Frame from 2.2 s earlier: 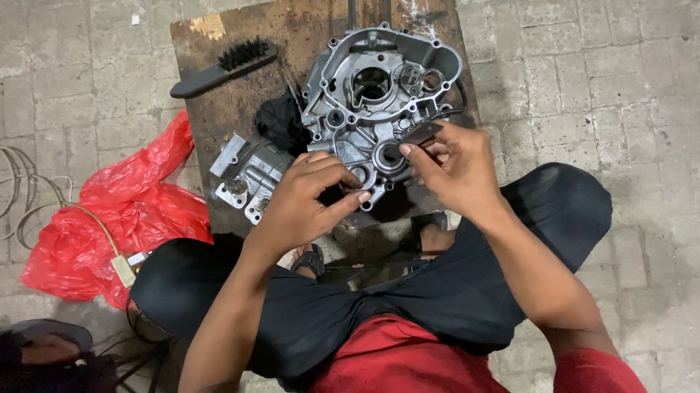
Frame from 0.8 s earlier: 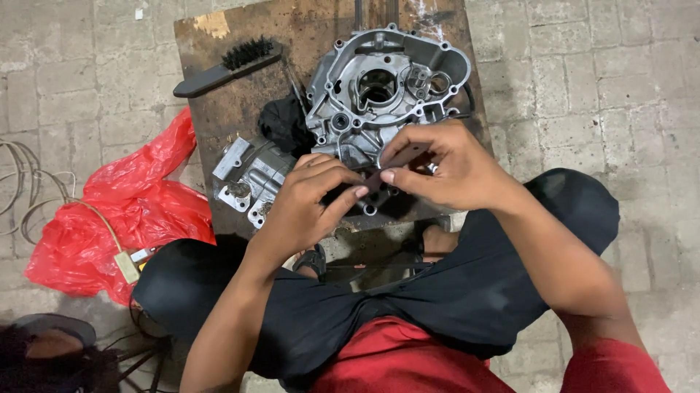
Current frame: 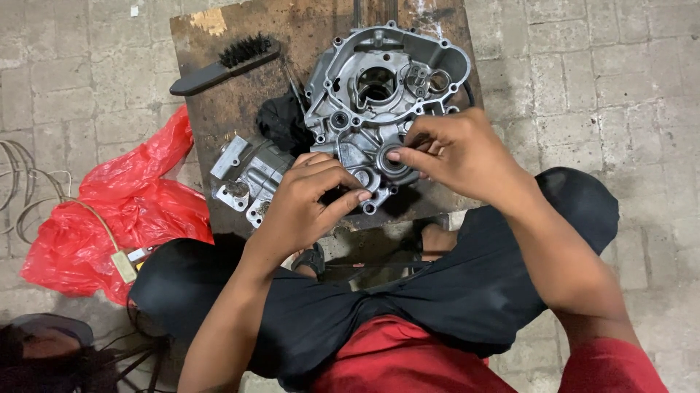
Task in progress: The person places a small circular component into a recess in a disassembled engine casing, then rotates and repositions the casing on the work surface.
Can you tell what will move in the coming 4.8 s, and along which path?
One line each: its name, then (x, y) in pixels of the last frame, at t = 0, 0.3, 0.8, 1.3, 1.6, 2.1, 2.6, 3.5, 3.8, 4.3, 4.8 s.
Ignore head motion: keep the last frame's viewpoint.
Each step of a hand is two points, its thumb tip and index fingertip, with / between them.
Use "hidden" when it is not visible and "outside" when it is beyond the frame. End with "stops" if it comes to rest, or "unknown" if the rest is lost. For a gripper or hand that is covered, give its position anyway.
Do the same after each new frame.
flat metal scraper blade: (401, 165) (402, 166) (408, 183) (427, 182) (422, 173) (452, 131) (486, 138) (473, 140) (451, 112) (444, 94) (443, 96)
left hand: (368, 193)/(362, 193) (366, 193)/(362, 193) (368, 197)/(364, 195) (359, 203)/(365, 138) (361, 209)/(366, 126) (360, 207)/(368, 126) (380, 195)/(380, 116) (401, 210)/(387, 136) stops
right hand: (398, 158)/(404, 155) (393, 163)/(407, 164) (398, 187)/(407, 188) (405, 188)/(409, 173) (415, 178)/(412, 166) (456, 135)/(457, 125) (487, 110)/(467, 108) (468, 140)/(462, 127) (444, 121)/(444, 109) (434, 103)/(440, 107) (430, 106)/(425, 100)

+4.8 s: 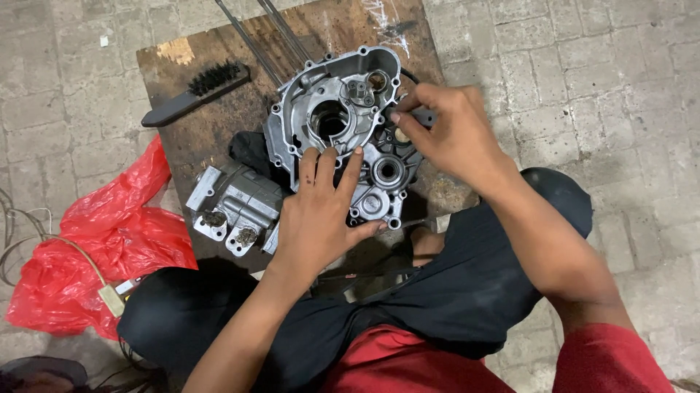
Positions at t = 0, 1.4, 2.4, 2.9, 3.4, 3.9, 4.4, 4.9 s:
flat metal scraper blade: (410, 110) hidden hidden hidden hidden hidden (435, 154) (434, 165)
right hand: (398, 121)/(393, 115) (401, 148)/(406, 155) (403, 157)/(421, 171) (403, 157)/(425, 171) (410, 159)/(428, 166) (408, 155)/(424, 169) (422, 156)/(421, 152) (422, 168)/(413, 160)

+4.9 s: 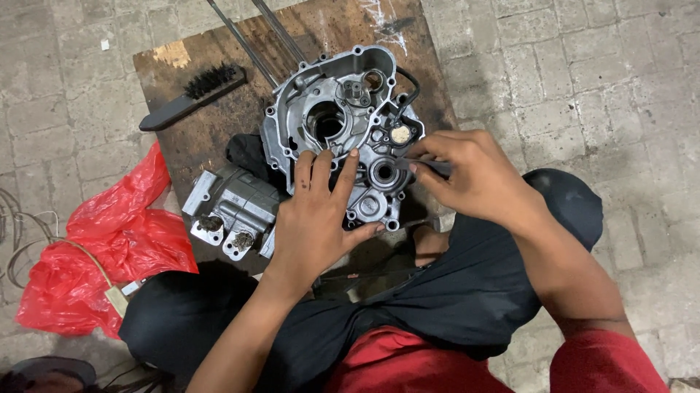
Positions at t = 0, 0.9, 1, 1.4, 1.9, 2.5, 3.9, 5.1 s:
flat metal scraper blade: (427, 166) (421, 174) (420, 174) (422, 176) (421, 176) (425, 170) (417, 175) (395, 181)
right hand: (414, 169)/(405, 161) (411, 174)/(399, 169) (411, 177)/(402, 172) (413, 177)/(403, 171) (412, 176)/(404, 171) (411, 170)/(403, 163) (408, 169)/(406, 174) (388, 183)/(377, 177)

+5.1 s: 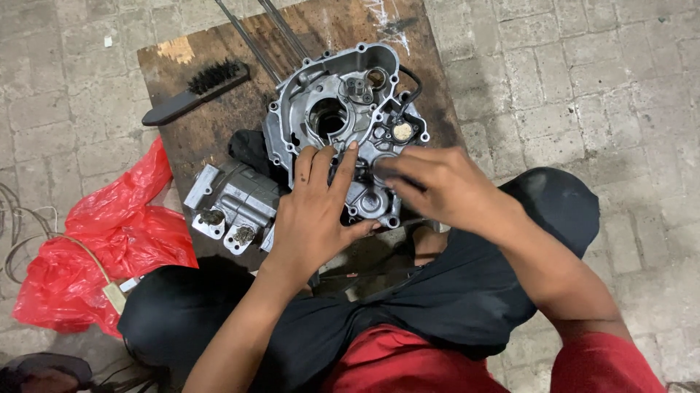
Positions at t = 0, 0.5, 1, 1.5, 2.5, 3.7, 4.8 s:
flat metal scraper blade: (396, 177) (396, 185) hidden hidden (401, 176) (380, 179) hidden
left hand: (373, 225)/(354, 146) (367, 225)/(354, 147) (367, 223)/(353, 155) (366, 223)/(353, 154) (372, 221)/(355, 150) (370, 221)/(344, 135) (373, 220)/(349, 136)
right hand: (390, 179)/(379, 173) (380, 184)/(373, 184) (379, 182)/(375, 191) (372, 183)/(374, 197) (384, 177)/(378, 178) (369, 183)/(364, 176) (372, 170)/(374, 177)

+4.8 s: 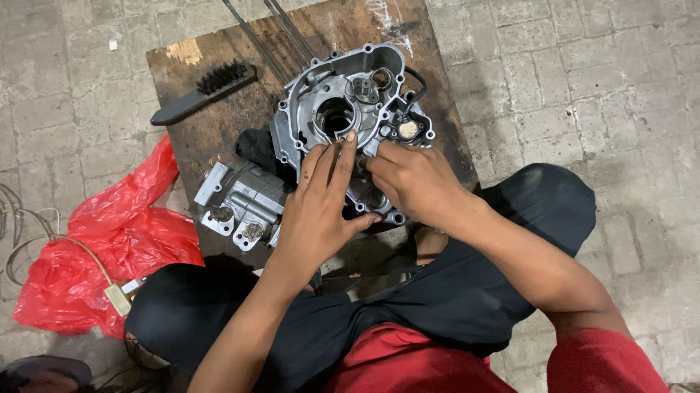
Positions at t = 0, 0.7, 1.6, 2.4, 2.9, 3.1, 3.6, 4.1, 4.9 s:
left hand: (375, 218)/(352, 135) (374, 218)/(351, 134) (376, 219)/(351, 134) (375, 217)/(347, 131) (377, 219)/(350, 131) (376, 218)/(351, 131) (375, 218)/(345, 129) stops

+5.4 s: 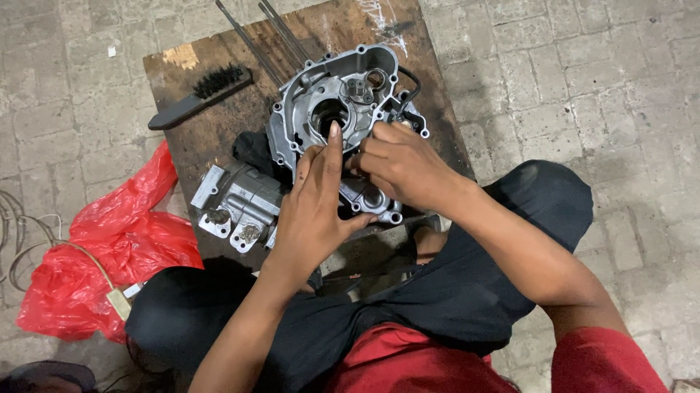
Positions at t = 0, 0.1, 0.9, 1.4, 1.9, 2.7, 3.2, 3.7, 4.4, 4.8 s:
flat metal scraper blade: hidden hidden hidden (409, 132) (428, 158) (407, 172) (402, 169) (401, 172) (399, 166) (402, 161)
left hand: (373, 217)/(333, 129) (374, 216)/(334, 128) (373, 215)/(338, 129) (375, 218)/(360, 149) (376, 215)/(362, 159) (373, 216)/(360, 158) (372, 216)/(362, 144) stops
right hand: (367, 166)/(372, 171) (368, 162)/(371, 168) (369, 154)/(381, 160) (417, 133)/(415, 128) (417, 165)/(409, 160) (405, 188)/(386, 165) (402, 178)/(395, 167) (401, 177)/(402, 174) (406, 171)/(399, 152) (403, 163)/(398, 153)

